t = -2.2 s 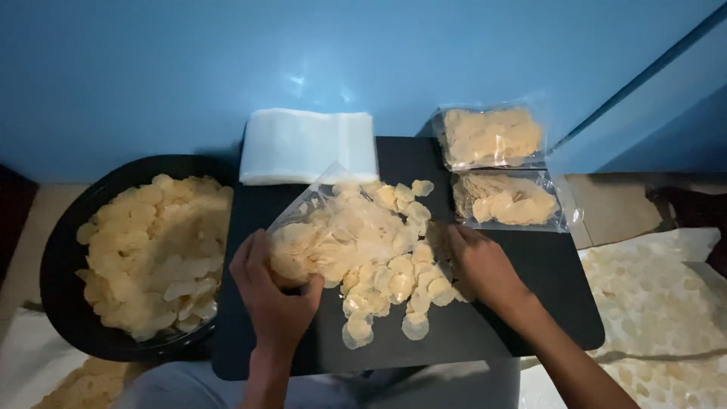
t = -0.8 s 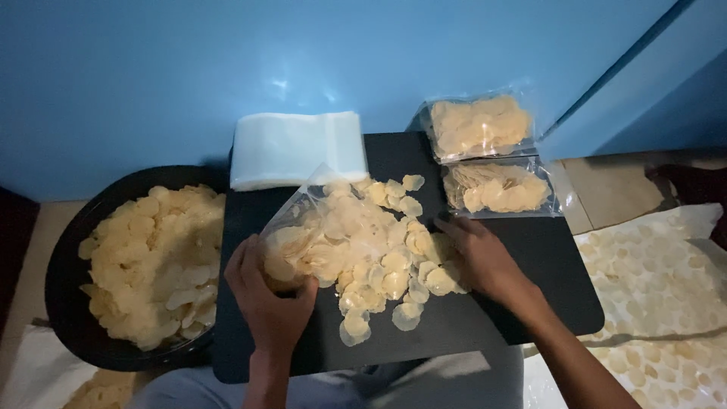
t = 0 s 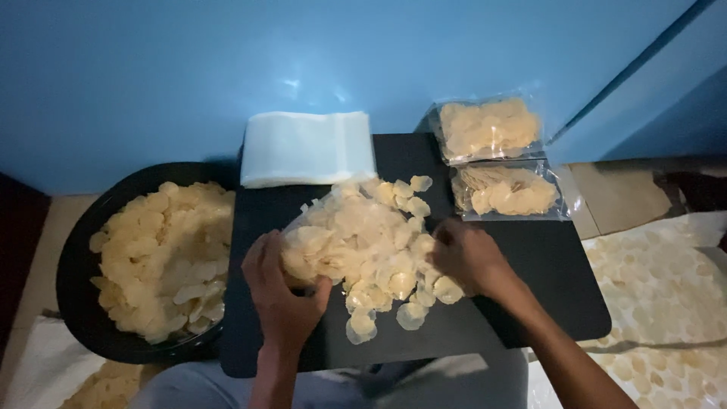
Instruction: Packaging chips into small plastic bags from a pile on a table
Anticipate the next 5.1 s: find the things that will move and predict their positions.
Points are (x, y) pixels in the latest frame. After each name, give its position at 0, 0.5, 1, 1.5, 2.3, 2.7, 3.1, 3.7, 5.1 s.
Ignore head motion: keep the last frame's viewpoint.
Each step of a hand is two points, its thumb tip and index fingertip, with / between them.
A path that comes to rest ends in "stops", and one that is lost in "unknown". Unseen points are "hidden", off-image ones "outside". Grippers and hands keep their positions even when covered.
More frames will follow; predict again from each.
open clear plastic bag of chips: (335, 239) (350, 243) (350, 245) (352, 247) (352, 243) (351, 240) (350, 241) (350, 243) (335, 249)
small stack of chips: hidden (443, 207) (436, 209) (409, 231) (374, 239) (363, 242) (340, 247) hidden hidden
left hand: (319, 275)/(276, 236) (328, 280)/(291, 238) (327, 284)/(291, 240) (329, 284)/(296, 242) (331, 286)/(304, 242) (332, 281)/(301, 242) (333, 277)/(302, 245) (346, 278)/(296, 232) (347, 276)/(289, 231)
right hand: (429, 257)/(437, 243) (444, 216)/(443, 206) (431, 211)/(443, 217) (410, 238)/(421, 233) (386, 222)/(386, 218) (413, 188)/(381, 212) (382, 245)/(352, 232) (362, 259)/(348, 253) (350, 281)/(340, 289)

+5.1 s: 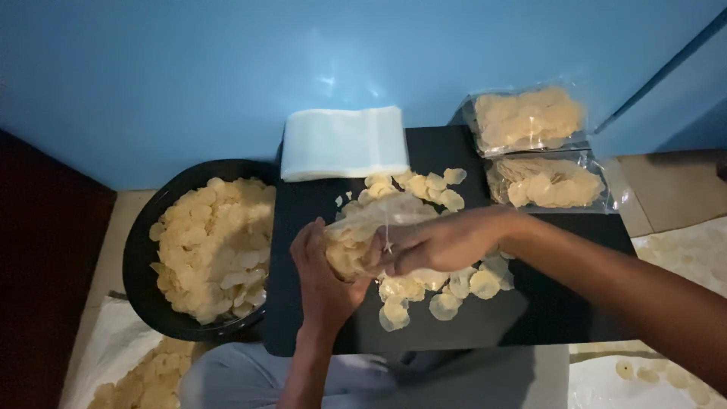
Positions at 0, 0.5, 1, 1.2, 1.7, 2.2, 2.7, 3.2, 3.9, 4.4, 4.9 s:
open clear plastic bag of chips: (363, 239) (357, 235) (357, 225) (332, 221) (321, 219) (333, 220) (341, 221) (351, 225) (353, 229) (360, 229) (365, 231)
small stack of chips: hidden hidden hidden hidden hidden hidden hidden (448, 158) (421, 199) (382, 207) (378, 221)
left hand: (376, 265)/(320, 220) (373, 266)/(332, 229) (366, 260)/(320, 216) (339, 251)/(299, 228) (332, 244)/(280, 228) (342, 246)/(289, 228) (344, 250)/(293, 225) (350, 255)/(304, 226) (349, 258)/(309, 229) (359, 262)/(320, 231) (362, 264)/(327, 229)
right hand: (377, 265)/(368, 274) (373, 256)/(353, 260) (381, 218)/(376, 233) (417, 183)/(397, 183) (388, 229)/(395, 193) (408, 219)/(390, 194) (393, 215)/(383, 203) (444, 167)/(453, 151) (429, 200)/(429, 192) (388, 204)/(385, 190) (389, 219)/(401, 222)

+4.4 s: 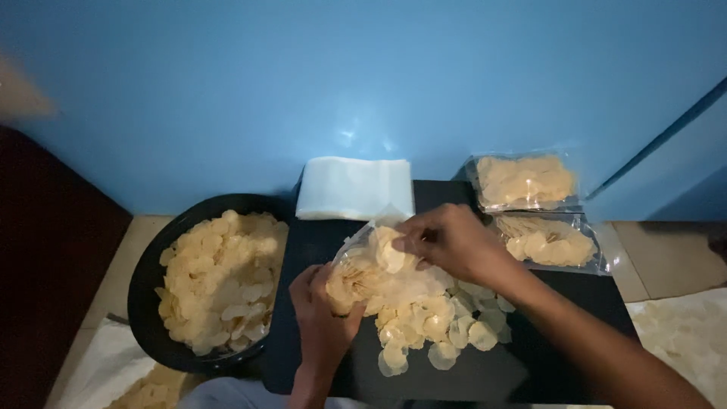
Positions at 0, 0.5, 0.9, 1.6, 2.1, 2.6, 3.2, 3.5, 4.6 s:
open clear plastic bag of chips: (366, 268) (370, 270) (376, 266) (378, 270) (369, 272) (359, 269) (369, 268) (362, 266) (346, 266)
small stack of chips: (390, 249) (385, 261) (382, 263) (378, 268) (360, 278) hidden hidden hidden hidden
left hand: (362, 300)/(329, 267) (364, 303)/(336, 265) (366, 301)/(339, 266) (369, 306)/(341, 263) (369, 303)/(331, 259) (364, 299)/(325, 260) (384, 303)/(335, 255) (379, 300)/(329, 263) (366, 295)/(311, 261)
right hand: (396, 247)/(393, 234) (394, 261)/(406, 265) (400, 259)/(407, 259) (398, 275)/(404, 277) (410, 285)/(386, 261) (391, 269)/(371, 263) (392, 269)/(369, 268) (381, 252)/(381, 269) (438, 270)/(431, 236)

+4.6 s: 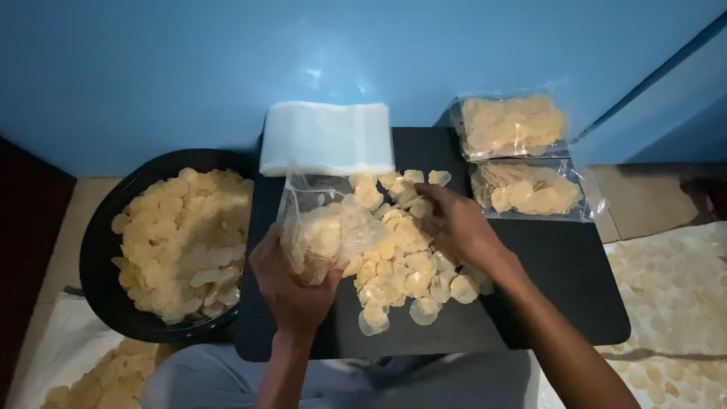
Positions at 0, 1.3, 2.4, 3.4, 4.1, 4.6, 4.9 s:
open clear plastic bag of chips: (318, 229) (349, 233) (330, 229) (344, 230) (341, 241) (348, 238) (348, 239)
small stack of chips: hidden hidden hidden (434, 166) (354, 247) (359, 253) (359, 255)
left hand: (343, 260)/(277, 226) (362, 271)/(302, 230) (346, 266)/(287, 231) (358, 267)/(295, 230) (360, 268)/(304, 232) stops
right hand: (420, 228)/(412, 191) (414, 219)/(415, 188) (398, 214)/(404, 189) (446, 176)/(445, 168) (371, 246)/(363, 238) (384, 252)/(370, 246) (383, 254)/(374, 250)

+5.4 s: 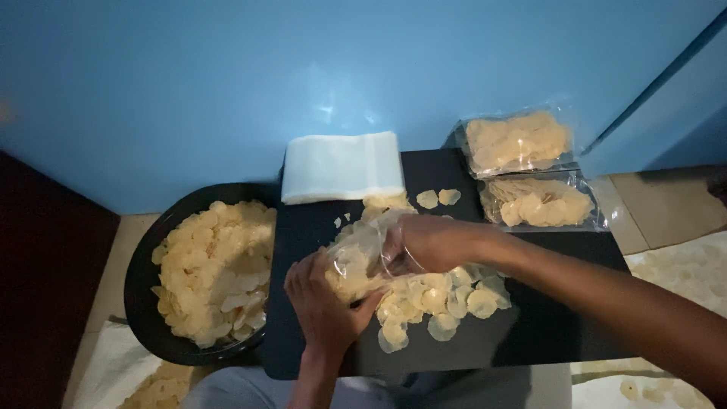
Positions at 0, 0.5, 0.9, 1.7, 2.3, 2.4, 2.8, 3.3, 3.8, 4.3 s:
open clear plastic bag of chips: (363, 259) (367, 260) (355, 246) (336, 245) (350, 246) stops
small stack of chips: hidden hidden hidden hidden (444, 188) (424, 195) (380, 217) (370, 227) hidden hidden
left hand: (382, 288)/(324, 254) (380, 288)/(326, 253) (369, 279)/(311, 248) (358, 271)/(290, 254) (365, 276)/(308, 251) (367, 278)/(310, 251) (371, 279)/(314, 251) (368, 276)/(313, 251) (369, 277)/(316, 251) (363, 276)/(306, 252)
right hand: (391, 275)/(373, 275) (421, 262)/(377, 275) (411, 207)/(380, 245) (418, 261)/(412, 233) (435, 206)/(440, 196) (421, 212)/(424, 204) (370, 232)/(374, 217) (364, 247)/(346, 224) (359, 223)/(366, 227) (431, 193)/(418, 198)

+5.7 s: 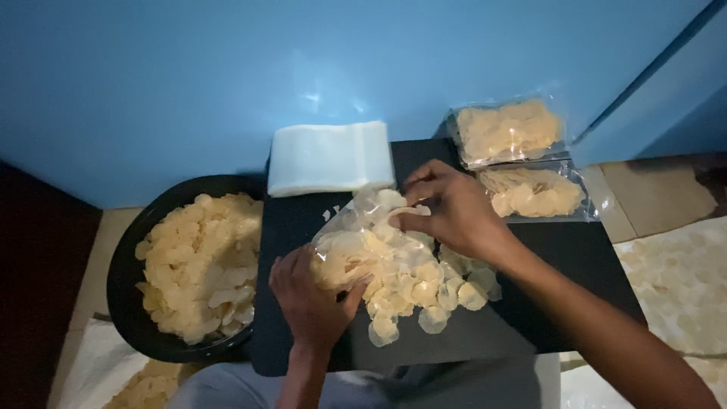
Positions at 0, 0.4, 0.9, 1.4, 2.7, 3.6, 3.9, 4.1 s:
open clear plastic bag of chips: (352, 244) (345, 244) (348, 245) (345, 243) (348, 242) (313, 239) (316, 242) (334, 243)
small stack of chips: (407, 212) (374, 212) (367, 214) hidden hidden hidden hidden hidden
small stack of chips: hidden hidden hidden hidden hidden hidden (400, 216) (417, 190)
left hand: (366, 277)/(312, 248) (365, 276)/(308, 247) (363, 277)/(309, 249) (361, 276)/(308, 248) (359, 277)/(308, 250) (329, 265)/(271, 256) (330, 268)/(276, 258) (344, 272)/(292, 255)
right hand: (394, 225)/(405, 215) (360, 235)/(360, 224) (364, 234)/(356, 230) (363, 233)/(358, 212) (378, 228)/(371, 227) (400, 229)/(381, 216) (403, 218)/(393, 212) (419, 196)/(415, 184)

